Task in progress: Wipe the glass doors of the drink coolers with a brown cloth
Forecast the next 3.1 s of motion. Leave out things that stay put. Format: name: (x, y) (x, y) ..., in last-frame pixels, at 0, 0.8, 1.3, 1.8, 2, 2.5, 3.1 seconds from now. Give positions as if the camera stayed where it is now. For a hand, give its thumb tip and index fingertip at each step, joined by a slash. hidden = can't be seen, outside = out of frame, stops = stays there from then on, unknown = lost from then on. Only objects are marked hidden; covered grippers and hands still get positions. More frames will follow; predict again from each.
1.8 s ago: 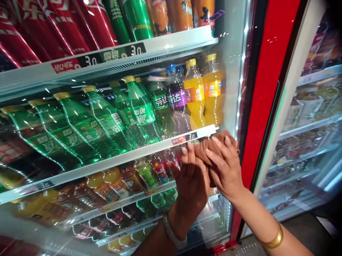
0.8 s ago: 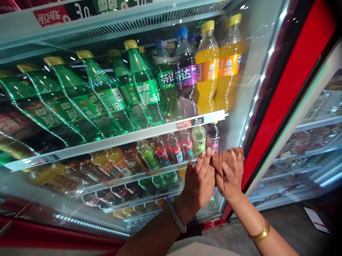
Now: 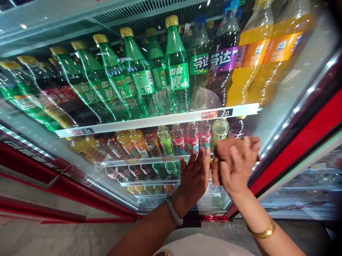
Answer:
brown cloth: (234, 151) (226, 164) (198, 166) (161, 168) (142, 177) (119, 182) (105, 179)
left hand: (205, 167)/(208, 153) (188, 170)/(188, 158) (176, 172)/(176, 159) (146, 178)/(144, 165) (131, 179)/(127, 166) (110, 180)/(100, 171) (100, 182)/(89, 174)
right hand: (223, 163)/(233, 154) (214, 170)/(218, 163) (192, 173)/(194, 165) (159, 175)/(157, 167) (146, 181)/(133, 175) (126, 185)/(108, 181) (111, 183)/(92, 179)

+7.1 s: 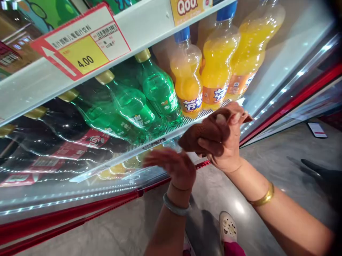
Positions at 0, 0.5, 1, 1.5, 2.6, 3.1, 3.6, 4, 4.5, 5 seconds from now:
brown cloth: (214, 129) (248, 122) (237, 141) (238, 142) (235, 153) (199, 165) (175, 176) (162, 185) (140, 197) (134, 200)
left hand: (181, 151)/(166, 147) (206, 142)/(207, 134) (212, 143)/(217, 135) (216, 148)/(223, 139) (205, 159)/(211, 152) (185, 167)/(187, 160) (159, 177)/(154, 175) (152, 181)/(146, 179) (134, 189)/(123, 194) (118, 197)/(103, 201)
right hand: (201, 141)/(211, 131) (227, 131)/(244, 118) (228, 140)/(242, 137) (227, 143)/(230, 141) (228, 150)/(245, 147) (191, 164)/(189, 167) (172, 174)/(162, 179) (159, 182)/(148, 189) (137, 194)/(123, 202) (130, 199)/(116, 208)

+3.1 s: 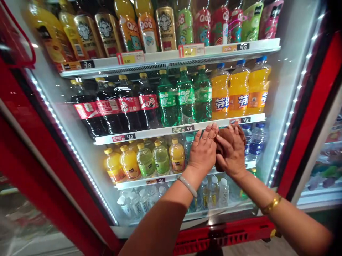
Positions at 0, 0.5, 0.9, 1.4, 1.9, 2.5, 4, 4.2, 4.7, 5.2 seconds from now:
brown cloth: (230, 139) (205, 134) (191, 137) (167, 137) (152, 155) (120, 175) (154, 205) (170, 190) (184, 188) (192, 188)
left hand: (212, 145)/(217, 128) (182, 149)/(183, 133) (172, 153)/(173, 137) (149, 160)/(145, 145) (126, 165)/(121, 150) (111, 186)/(109, 170) (140, 205)/(134, 193) (153, 205)/(147, 193) (161, 201)/(147, 193) (188, 200)/(180, 189)
right hand: (219, 149)/(220, 135) (198, 145)/(192, 132) (184, 147)/(176, 136) (159, 149)/(151, 136) (141, 165)/(131, 154) (121, 192)/(101, 191) (157, 218)/(143, 217) (167, 204)/(155, 199) (182, 200)/(173, 195) (196, 197)/(189, 191)

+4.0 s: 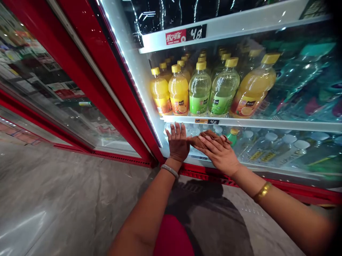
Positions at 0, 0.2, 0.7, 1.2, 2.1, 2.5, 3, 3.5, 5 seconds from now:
brown cloth: (208, 140) (244, 128) (266, 130) (273, 134) (305, 146) (334, 147) outside outside (272, 168)
left hand: (188, 137)/(182, 125) (203, 141)/(198, 128) (216, 138)/(202, 126) (251, 146)/(250, 132) (287, 150)/(284, 132) (307, 155)/(313, 136) (328, 163)/outside outside (249, 171)/(261, 165)
right hand: (211, 151)/(197, 146) (228, 143)/(222, 132) (251, 144)/(251, 134) (275, 146)/(271, 137) (296, 154)/(301, 144) (314, 154)/(329, 141) outside outside (270, 175)/(260, 167)

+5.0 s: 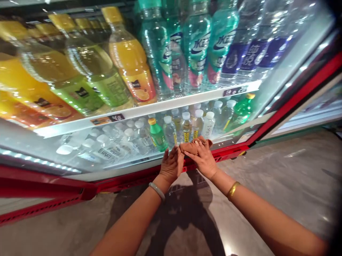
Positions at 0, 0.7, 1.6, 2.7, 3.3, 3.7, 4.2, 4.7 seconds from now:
brown cloth: (194, 147) (165, 147) (81, 175) hidden hidden hidden hidden hidden
left hand: (180, 159)/(184, 149) (139, 167)/(132, 157) (88, 182)/(72, 174) outside unknown
right hand: (197, 154)/(185, 151) (162, 161)/(149, 158) (93, 187)/(61, 194) unknown

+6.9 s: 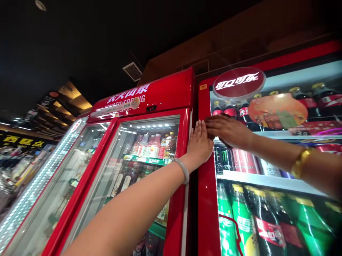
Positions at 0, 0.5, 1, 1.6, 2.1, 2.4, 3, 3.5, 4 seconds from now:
brown cloth: (218, 129) (210, 115) (215, 216) outside outside outside hidden hidden hidden
left hand: (209, 140)/(205, 123) (207, 139)/(202, 126) outside/(202, 231) outside outside outside unknown
right hand: (213, 133)/(203, 131) (208, 119)/(207, 112) (222, 243)/(202, 220) outside outside outside unknown

